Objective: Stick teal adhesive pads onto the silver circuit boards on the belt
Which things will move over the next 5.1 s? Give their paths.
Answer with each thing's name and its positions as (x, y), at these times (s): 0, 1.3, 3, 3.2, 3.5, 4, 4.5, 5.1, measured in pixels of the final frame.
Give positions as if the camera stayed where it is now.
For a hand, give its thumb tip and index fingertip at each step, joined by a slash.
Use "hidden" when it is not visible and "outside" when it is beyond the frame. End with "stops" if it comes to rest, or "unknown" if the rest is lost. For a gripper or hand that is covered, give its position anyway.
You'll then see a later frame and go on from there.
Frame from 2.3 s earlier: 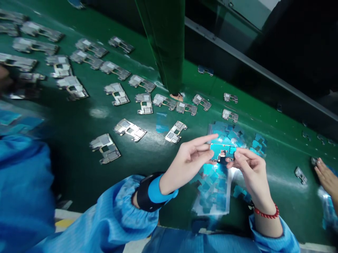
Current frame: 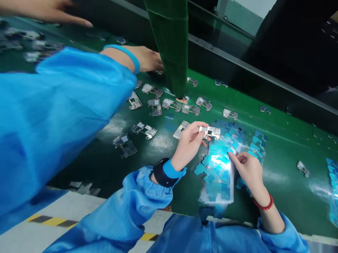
silver circuit board: (210, 132) (218, 148) hidden (219, 145) (230, 148) (221, 146) (219, 140) (224, 145)
teal adhesive pad: hidden (232, 147) (214, 145) (215, 145) (234, 148) (229, 150) (240, 147) (230, 149)
left hand: (208, 131)/(209, 127) (222, 146)/(222, 148) unknown
right hand: (230, 154)/(236, 165) (239, 144)/(239, 137) (215, 150)/(211, 147) (217, 150)/(212, 148) (239, 152)/(240, 146) (237, 156)/(238, 156) (248, 152)/(247, 152) (238, 153)/(240, 151)

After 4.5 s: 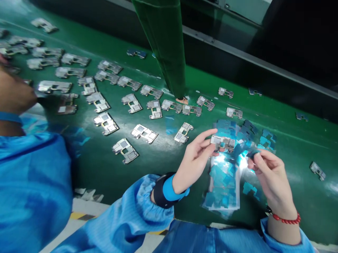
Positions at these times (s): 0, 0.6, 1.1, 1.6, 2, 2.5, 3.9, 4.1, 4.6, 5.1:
silver circuit board: (223, 144) (230, 152) (230, 152) stops
teal adhesive pad: (246, 150) (235, 152) (233, 154) stops
left hand: (218, 143)/(220, 131) (222, 152)/(229, 143) (219, 159)/(230, 143) (222, 159)/(231, 145) (223, 158)/(230, 145) (224, 159)/(231, 145) (228, 156)/(230, 147) (228, 156)/(230, 147) (228, 156)/(230, 147) (222, 157)/(231, 146)
right hand: (255, 156)/(254, 155) (245, 156)/(246, 154) (244, 159)/(246, 155) (243, 158)/(245, 155) (243, 158)/(245, 156) stops

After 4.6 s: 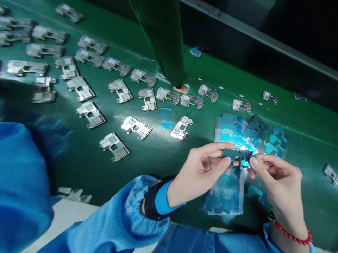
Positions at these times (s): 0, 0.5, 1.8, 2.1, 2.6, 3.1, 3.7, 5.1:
left hand: (234, 160)/(237, 148) (227, 161)/(240, 149) (226, 162)/(238, 149) (226, 163)/(238, 148) (226, 162)/(238, 148) (226, 163)/(237, 148) (234, 161)/(235, 148) (233, 159)/(234, 149)

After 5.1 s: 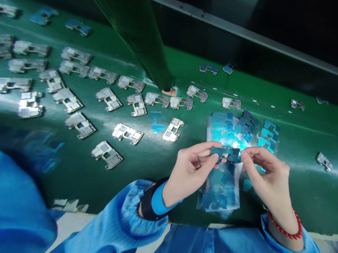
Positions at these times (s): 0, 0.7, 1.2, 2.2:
left hand: (223, 155)/(224, 146) (222, 153)/(222, 145) (223, 154)/(222, 144) (224, 145)/(223, 139)
right hand: (242, 155)/(241, 158) (246, 150)/(246, 154) (246, 148)/(236, 149) (231, 152)/(230, 145)

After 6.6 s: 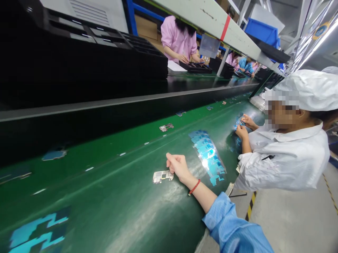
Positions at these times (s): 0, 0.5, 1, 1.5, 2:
narrow sheet of teal pads: (34, 235) (34, 235) (34, 235) outside outside
right hand: (166, 152)/(167, 166) (162, 156)/(165, 171) (171, 155)/(177, 164) outside outside

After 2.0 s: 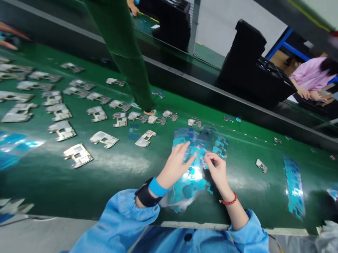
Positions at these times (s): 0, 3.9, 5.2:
left hand: (193, 155)/(192, 143) outside unknown

